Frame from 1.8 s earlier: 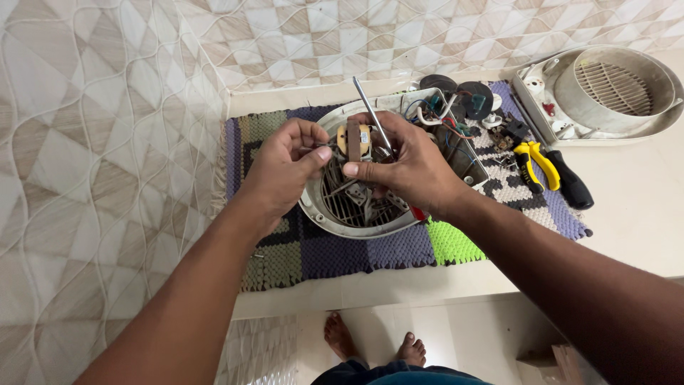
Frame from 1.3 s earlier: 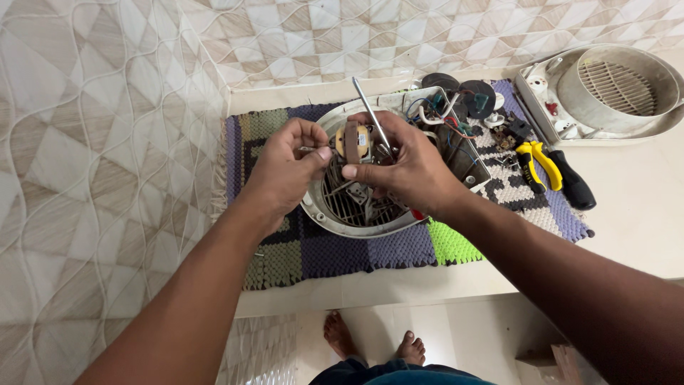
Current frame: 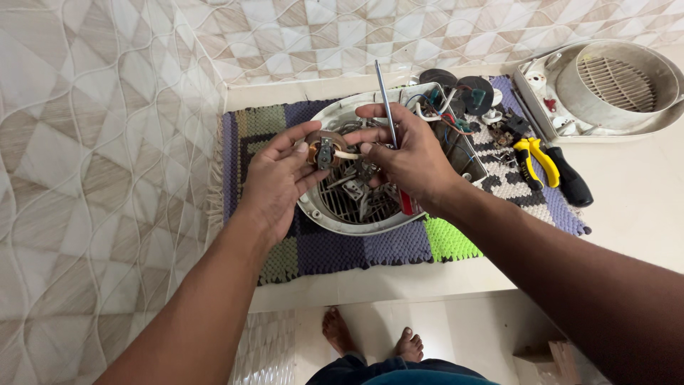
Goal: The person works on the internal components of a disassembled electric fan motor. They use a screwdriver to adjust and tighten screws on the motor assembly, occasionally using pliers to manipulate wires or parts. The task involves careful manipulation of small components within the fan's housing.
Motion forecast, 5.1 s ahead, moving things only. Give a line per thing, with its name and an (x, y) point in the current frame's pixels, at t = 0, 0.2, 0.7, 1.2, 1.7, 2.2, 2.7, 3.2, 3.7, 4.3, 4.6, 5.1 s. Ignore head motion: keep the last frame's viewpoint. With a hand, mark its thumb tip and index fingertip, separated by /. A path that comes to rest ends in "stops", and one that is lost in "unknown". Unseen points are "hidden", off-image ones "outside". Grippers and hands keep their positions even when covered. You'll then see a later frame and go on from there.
small motor with copper windings: (325, 151) (325, 151) (332, 143) (333, 143) (339, 142) (331, 150) (346, 141) (345, 140) (339, 143) (341, 143) (330, 145) (319, 165)
red-handled screwdriver: (394, 142) (394, 142) (383, 149) (387, 146) (375, 142) (379, 146) (386, 143) (385, 141) (387, 146) (393, 149) (399, 153) (450, 156)
left hand: (306, 143)/(321, 126) (304, 144)/(316, 127) (313, 148)/(313, 122) (334, 158)/(311, 103) (330, 143)/(342, 157) (326, 157)/(335, 154) (339, 153)/(331, 154) (334, 153)/(332, 154) (328, 153)/(326, 149) (329, 146)/(321, 137) (312, 147)/(320, 151) (297, 168)/(303, 159)
right hand: (363, 145)/(360, 116) (364, 146)/(360, 118) (350, 154)/(347, 133) (347, 159)/(351, 122) (336, 171)/(360, 90) (349, 138)/(342, 136) (358, 132)/(344, 135) (355, 131)/(343, 134) (357, 146)/(349, 135) (359, 150)/(355, 135) (367, 153)/(360, 135) (425, 145)/(413, 140)

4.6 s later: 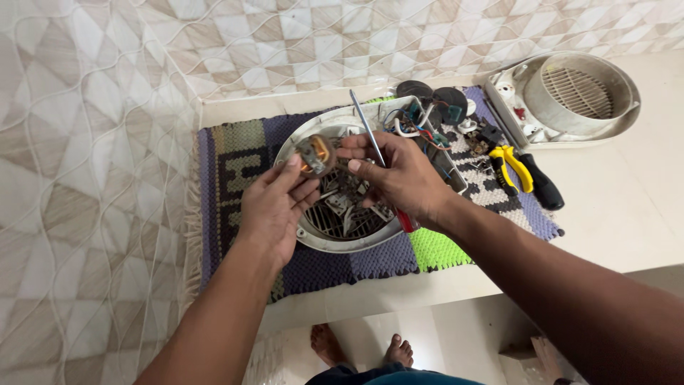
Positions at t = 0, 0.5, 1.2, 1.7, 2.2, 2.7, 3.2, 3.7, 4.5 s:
small motor with copper windings: (314, 156) (304, 176) (307, 218) stops
red-handled screwdriver: (382, 161) (433, 164) (491, 195) (510, 199) (449, 225) (432, 240) (499, 181) (565, 119) (612, 140)
left hand: (295, 158)/(302, 161) (280, 179)/(285, 170) (234, 205)/(240, 198) (168, 249)/(219, 247) (297, 285)/(280, 254) (330, 272)/(298, 250) (302, 247)/(293, 250) (424, 172)/(410, 172) (418, 155)/(406, 163)
right hand: (350, 162)/(343, 145) (406, 153)/(395, 149) (467, 175)/(457, 171) (485, 180)/(486, 171) (438, 223)/(428, 184) (437, 240)/(428, 217) (497, 184)/(494, 167) (557, 146)/(554, 118) (606, 162)/(599, 142)

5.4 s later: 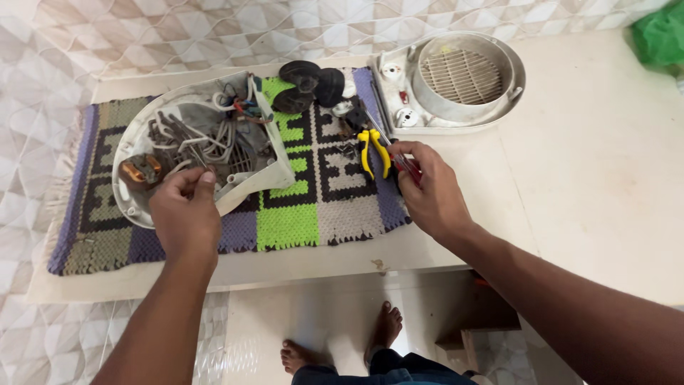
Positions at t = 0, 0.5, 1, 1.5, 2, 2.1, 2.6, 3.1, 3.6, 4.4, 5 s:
small motor with copper windings: (140, 170) (140, 170) (140, 170) (140, 170) (140, 170) (140, 170) (159, 180) (110, 155) (120, 160) (138, 177) (139, 172)
red-handled screwdriver: (393, 152) (324, 152) (312, 173) (306, 192) stops
round wire heating coil frame: (196, 142) (196, 142) (196, 142) (196, 142) (216, 161) (221, 160) (237, 165) (222, 157) (234, 171) (226, 177) (226, 175)
left hand: (211, 175)/(207, 175) (203, 179)/(197, 183) (197, 183)/(194, 183) (207, 186)/(200, 189) (149, 179)/(145, 170) (132, 180)/(123, 166) (174, 200)/(151, 157) (133, 162)/(99, 129) (144, 173)/(112, 135) (159, 191)/(129, 149) (196, 201)/(187, 189)
right hand: (405, 172)/(393, 151) (341, 194)/(317, 185) (318, 173)/(307, 166) (228, 139)/(212, 130) (190, 147)/(211, 126) (204, 141)/(231, 130) (230, 139)/(235, 147) (234, 123)/(226, 142) (233, 145)/(250, 157) (216, 142)/(236, 155) (220, 125)/(234, 149)

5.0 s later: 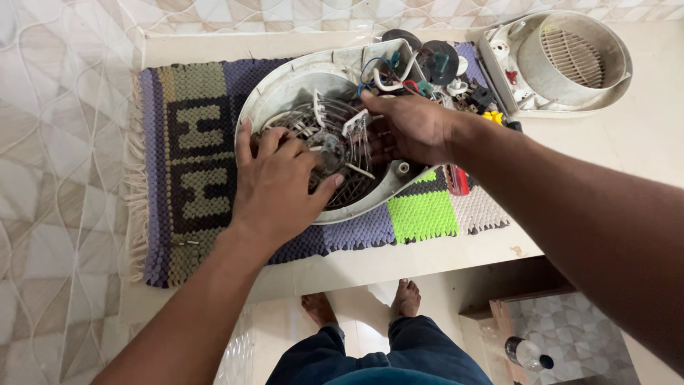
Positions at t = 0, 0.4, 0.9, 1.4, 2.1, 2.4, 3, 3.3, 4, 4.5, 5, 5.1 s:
small motor with copper windings: (267, 142) (262, 140) (262, 139) (263, 143) hidden hidden hidden hidden (283, 171) stops
round wire heating coil frame: (327, 150) (329, 147) (332, 145) (333, 143) (334, 142) (332, 135) (332, 139) (326, 139) (326, 140) (327, 141) (322, 142) (325, 136)
left hand: (339, 181)/(317, 165) (338, 184)/(315, 156) (340, 179)/(312, 161) (348, 176)/(317, 162) (313, 144)/(287, 77) (304, 114)/(295, 105) (293, 115)/(286, 105) (285, 115)/(279, 104) (281, 90)/(286, 90) (344, 101)/(342, 129) (331, 111)/(331, 114) (319, 113)/(315, 102)
right hand: (361, 91)/(358, 120) (347, 89)/(379, 151) (346, 122)/(369, 122) (348, 116)/(360, 103) (355, 118)/(349, 113) (355, 112)/(354, 91) (363, 66)/(361, 102) (346, 68)/(341, 126) (314, 118)/(304, 115) (345, 97)/(320, 110) (345, 147)/(352, 147) (354, 138)/(358, 138)

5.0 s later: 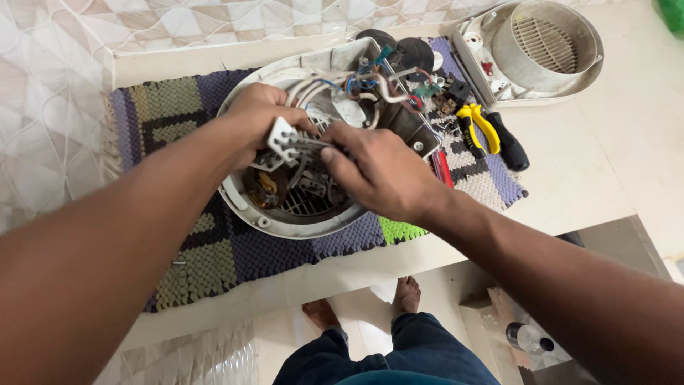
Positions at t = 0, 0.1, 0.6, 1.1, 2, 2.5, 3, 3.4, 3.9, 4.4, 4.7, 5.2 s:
small motor with copper windings: (265, 189) (265, 189) (265, 189) (265, 189) (265, 189) (265, 189) (235, 181) (236, 186) (277, 158) (289, 159) (296, 167) (318, 164)
round wire heating coil frame: (305, 150) (307, 144) (303, 147) (306, 143) (294, 147) (293, 153) (297, 153) (295, 160) (300, 155) stops
white fan housing with wiring: (323, 139) (323, 139) (323, 139) (299, 139) (292, 137) (303, 138) stops
left hand: (312, 117)/(311, 120) (299, 120)/(294, 110) (260, 97)/(257, 90) (280, 124)/(260, 85) (274, 119)/(265, 84) (229, 93)/(231, 71) (254, 203)/(232, 158) (250, 194)/(224, 170) (294, 166)/(259, 135) (308, 173)/(260, 147) (300, 179)/(259, 132) (307, 175)/(266, 158)
right hand: (326, 154)/(334, 152) (335, 144)/(339, 143) (316, 96)/(311, 117) (305, 79)/(328, 106) (298, 106)/(304, 133) (300, 119)/(306, 124) (299, 116)/(327, 113) (325, 137)/(348, 126) (325, 152)/(335, 118) (328, 159)/(326, 112) (322, 162)/(332, 138) (322, 152)/(323, 137)

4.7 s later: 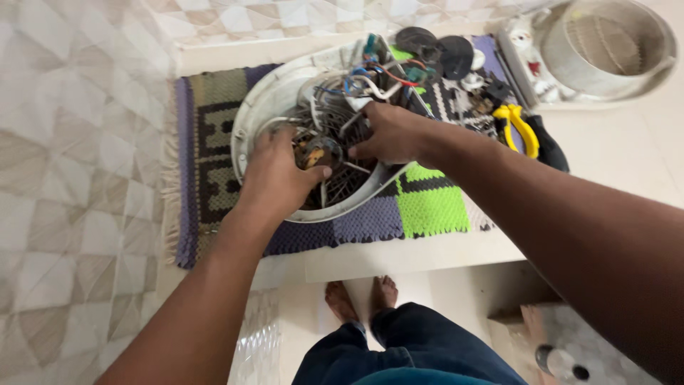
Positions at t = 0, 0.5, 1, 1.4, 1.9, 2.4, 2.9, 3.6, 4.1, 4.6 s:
small motor with copper windings: (316, 156) (336, 154) (329, 144) (315, 150) (304, 145) (294, 140) (329, 153) (317, 160) stops
round wire heating coil frame: (331, 141) (332, 142) (338, 146) (333, 145) (289, 127) (267, 141) (287, 149) (295, 157) (299, 161) (299, 161)
left hand: (329, 168)/(294, 123) (336, 165)/(300, 148) (323, 145)/(308, 139) (319, 143)/(277, 126) (294, 139)/(286, 121) (253, 146)/(275, 144) (301, 145)/(303, 140) (296, 159)/(294, 147) (294, 163)/(292, 156) (295, 164)/(290, 153)
right hand: (352, 153)/(365, 131) (353, 145)/(357, 129) (346, 107)/(342, 115) (345, 104)/(350, 116) (344, 88)/(323, 100) (341, 125)/(329, 141) (324, 171)/(339, 144) (330, 184)/(328, 144) (327, 188)/(322, 150) (329, 189)/(322, 154)

